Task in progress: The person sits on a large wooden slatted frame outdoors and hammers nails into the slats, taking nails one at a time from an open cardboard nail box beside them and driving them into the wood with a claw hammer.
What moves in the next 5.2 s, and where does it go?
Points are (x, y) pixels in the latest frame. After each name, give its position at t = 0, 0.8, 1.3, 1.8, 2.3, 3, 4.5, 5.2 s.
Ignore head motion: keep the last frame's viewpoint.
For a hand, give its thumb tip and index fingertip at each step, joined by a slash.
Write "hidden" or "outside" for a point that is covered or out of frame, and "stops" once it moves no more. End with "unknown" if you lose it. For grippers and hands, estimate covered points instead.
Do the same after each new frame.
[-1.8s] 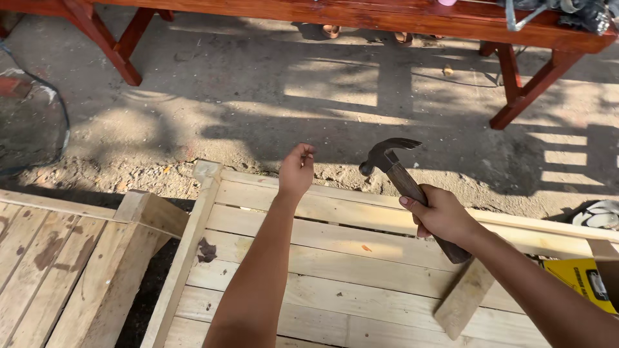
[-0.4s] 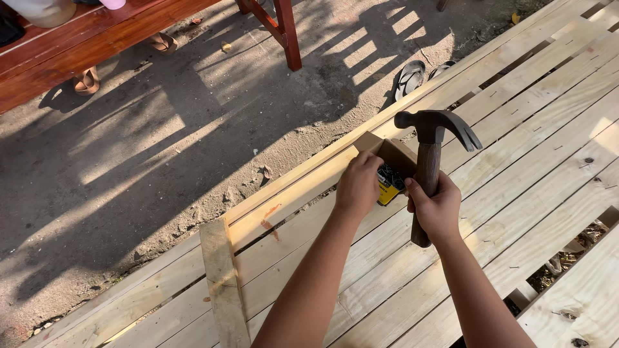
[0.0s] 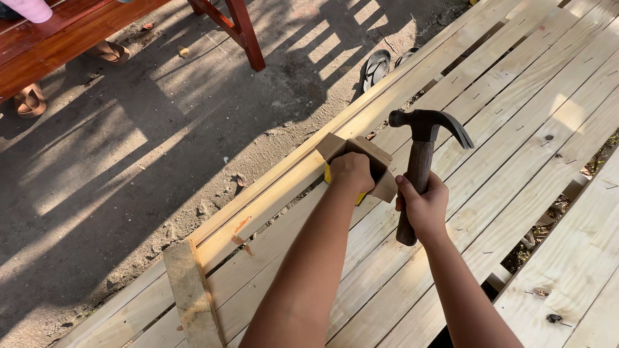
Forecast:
claw hammer with wooden handle: (420, 162) (432, 148) (417, 155) (348, 219) (335, 237) (336, 238) (322, 241) (324, 244)
small steel nail: hidden hidden hidden (263, 233) (278, 240) (286, 241) hidden hidden
left hand: (363, 182)/(361, 176) (360, 175)/(359, 169) (370, 159)/(365, 148) (264, 231)/(260, 229) (284, 238)/(279, 238) (287, 239)/(286, 240) (281, 248)/(261, 229) (281, 248)/(262, 230)
right hand: (399, 178)/(403, 183) (407, 163)/(412, 169) (394, 171)/(398, 176) (339, 239)/(345, 241) (329, 254)/(337, 256) (330, 257)/(338, 257) (325, 263)/(341, 260) (326, 264)/(340, 262)

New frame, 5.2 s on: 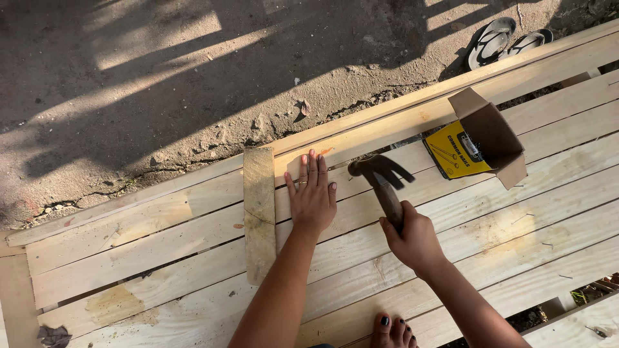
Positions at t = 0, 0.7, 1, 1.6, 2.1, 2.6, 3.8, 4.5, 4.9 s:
claw hammer with wooden handle: (386, 196) (442, 162) (581, 161) (605, 176) outside (551, 203) (452, 265) (406, 254) (397, 257)
short wooden plank: (259, 216) (307, 196) (463, 223) (529, 237) stops
small steel nail: hidden hidden hidden hidden hidden hidden (424, 141) (369, 147) (351, 198)
left hand: (332, 183)/(319, 158) (314, 201)/(303, 159) (452, 245)/(478, 247) (428, 141)/(433, 137) (444, 144)/(445, 139) (467, 139)/(470, 134) (420, 152)/(426, 144) (372, 148)/(369, 145) (353, 197)/(350, 195)
right hand: (382, 216)/(395, 219) (421, 177)/(431, 184) (542, 171)/(546, 179) (570, 180)/(566, 189) (595, 196)/(602, 219) (522, 209)/(527, 224) (422, 252)/(427, 249) (383, 245)/(389, 246) (375, 251)/(382, 252)

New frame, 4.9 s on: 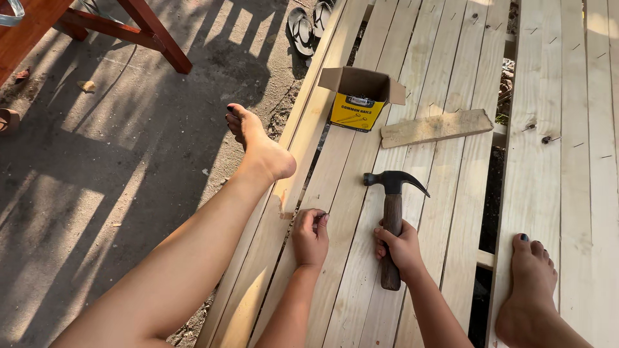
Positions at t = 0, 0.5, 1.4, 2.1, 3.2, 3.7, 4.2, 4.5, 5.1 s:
claw hammer with wooden handle: (392, 217) (390, 220) (384, 234) (392, 228) (410, 225) (460, 226) (511, 231) (500, 217) (469, 226)
yellow cardboard nail box: (359, 100) (359, 100) (359, 100) (359, 100) (359, 100) (382, 125) (418, 147) (423, 139) (440, 150)
small steel nail: (324, 215) (340, 208) (346, 208) (346, 208) hidden hidden hidden hidden hidden
left hand: (325, 213)/(321, 214) (339, 206)/(336, 207) (345, 208)/(340, 208) (347, 212)/(340, 206) (333, 166)/(342, 148) (368, 135)/(367, 135) (453, 143)/(432, 150) (457, 141)/(419, 156) (419, 146)/(420, 139)
right hand: (377, 230)/(381, 225) (373, 233)/(378, 228) (375, 247)/(387, 250) (384, 245)/(395, 246) (399, 228)/(401, 242) (451, 225)/(443, 235) (501, 227)/(489, 238) (490, 214)/(480, 227) (454, 227)/(451, 239)

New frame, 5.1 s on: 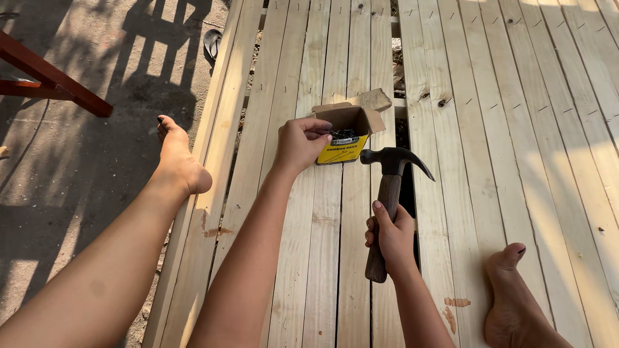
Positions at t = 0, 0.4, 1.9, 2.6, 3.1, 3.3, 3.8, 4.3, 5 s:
claw hammer with wooden handle: (388, 199) (352, 217) (359, 219) (348, 226) (353, 227) (342, 233) (402, 188) (399, 195) (373, 223)
small steel nail: (327, 131) (274, 193) (307, 216) (306, 214) (306, 214) hidden hidden hidden hidden
left hand: (328, 136)/(328, 130) (276, 194)/(273, 190) (309, 216)/(305, 198) (312, 218)/(299, 187) (275, 212)/(266, 178) (275, 208)/(268, 176) (350, 136)/(351, 140) (350, 135)/(350, 132) (307, 203)/(306, 197)
right hand: (374, 204)/(377, 215) (340, 225)/(346, 231) (345, 228)/(353, 234) (344, 243)/(358, 244) (344, 242)/(357, 239) (338, 248)/(352, 255) (390, 190)/(391, 204) (388, 197)/(388, 212) (364, 227)/(368, 238)

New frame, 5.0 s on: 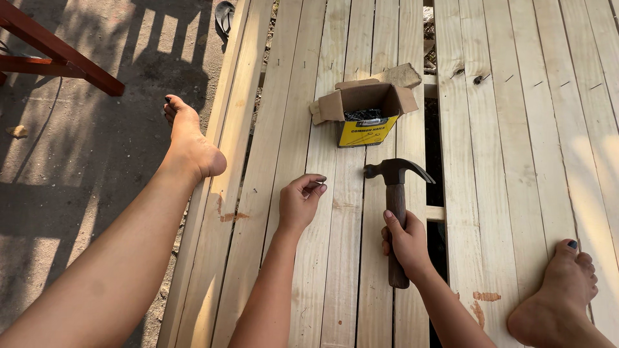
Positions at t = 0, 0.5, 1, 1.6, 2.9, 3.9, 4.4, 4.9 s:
claw hammer with wooden handle: (396, 208) (398, 211) (398, 213) (396, 212) (380, 232) (412, 200) (420, 201) (428, 195)
small steel nail: (322, 183) (345, 202) (346, 203) (349, 204) hidden hidden hidden hidden
left hand: (325, 186)/(325, 180) (347, 201)/(343, 202) (347, 201)/(343, 202) (350, 205)/(344, 204) (316, 199)/(313, 171) (365, 117)/(367, 112) (357, 114)/(357, 111) (350, 115)/(353, 111)
right hand: (386, 212)/(389, 224) (388, 215)/(391, 227) (387, 216)/(390, 228) (384, 215)/(386, 226) (375, 243)/(390, 242) (397, 206)/(403, 220) (407, 206)/(408, 218) (415, 199)/(415, 215)

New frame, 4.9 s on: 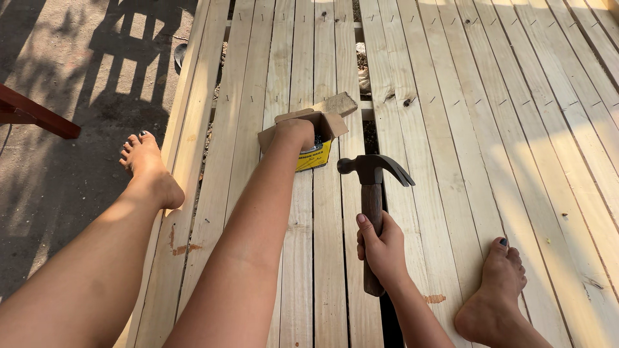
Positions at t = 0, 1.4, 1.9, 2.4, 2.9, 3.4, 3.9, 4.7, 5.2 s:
claw hammer with wooden handle: (371, 209) (369, 228) (370, 228) (365, 236) (378, 232) (358, 240) (378, 212) (391, 211) (396, 231)
small steel nail: hidden hidden hidden hidden hidden hidden hidden (339, 188) (349, 216)
left hand: (303, 141)/(306, 137) (323, 216)/(324, 206) (326, 218)/(326, 203) (327, 219)/(325, 200) (307, 211)/(311, 195) (290, 170)/(297, 156) (314, 139)/(312, 138) (335, 190)/(337, 187) (345, 216)/(348, 215)
right hand: (359, 214)/(363, 228) (360, 231)/(364, 243) (361, 231)/(365, 244) (358, 250)/(368, 258) (364, 247)/(375, 254) (354, 251)/(367, 258) (366, 215)/(370, 229) (380, 215)/(382, 230) (390, 229)/(386, 242)

